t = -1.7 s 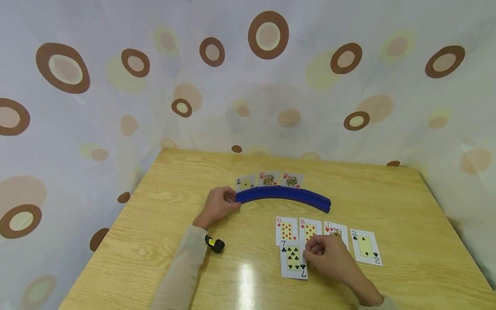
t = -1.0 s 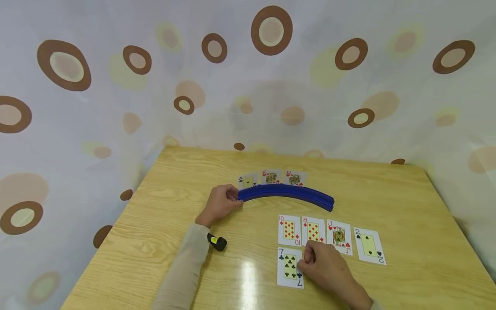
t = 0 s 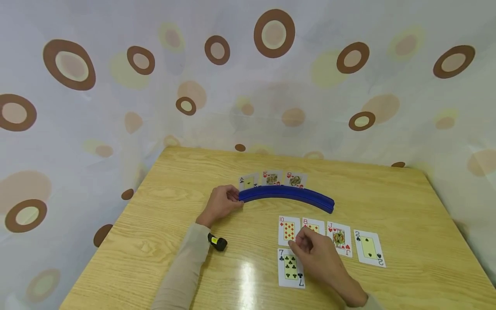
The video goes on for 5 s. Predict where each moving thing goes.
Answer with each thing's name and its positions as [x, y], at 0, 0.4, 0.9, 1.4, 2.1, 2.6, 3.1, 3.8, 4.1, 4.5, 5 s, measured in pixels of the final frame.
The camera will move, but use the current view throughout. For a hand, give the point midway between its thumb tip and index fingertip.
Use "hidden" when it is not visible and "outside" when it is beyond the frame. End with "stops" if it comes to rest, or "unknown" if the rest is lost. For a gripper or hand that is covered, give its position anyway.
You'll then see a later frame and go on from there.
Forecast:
queen of hearts card: [295, 181] [295, 181] [295, 181] [295, 181] [300, 184] [309, 207] [319, 232] [318, 263] [319, 270] stops
right hand: [298, 240] [304, 198] [308, 178] [308, 176] [315, 179] [326, 198] [334, 218] [331, 244] [330, 250] [329, 253] [324, 236]

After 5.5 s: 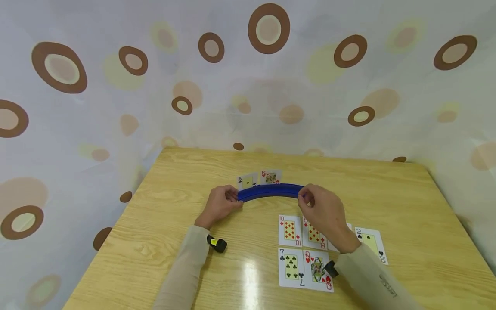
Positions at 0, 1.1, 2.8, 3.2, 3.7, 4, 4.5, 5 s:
king of hearts card: [270, 178] [272, 180] [315, 219] [335, 230] [345, 245] [347, 251] [347, 266] [347, 272]
right hand: [303, 196] [286, 176] [336, 209] [351, 218] [360, 227] [361, 233] [359, 246] [356, 253]

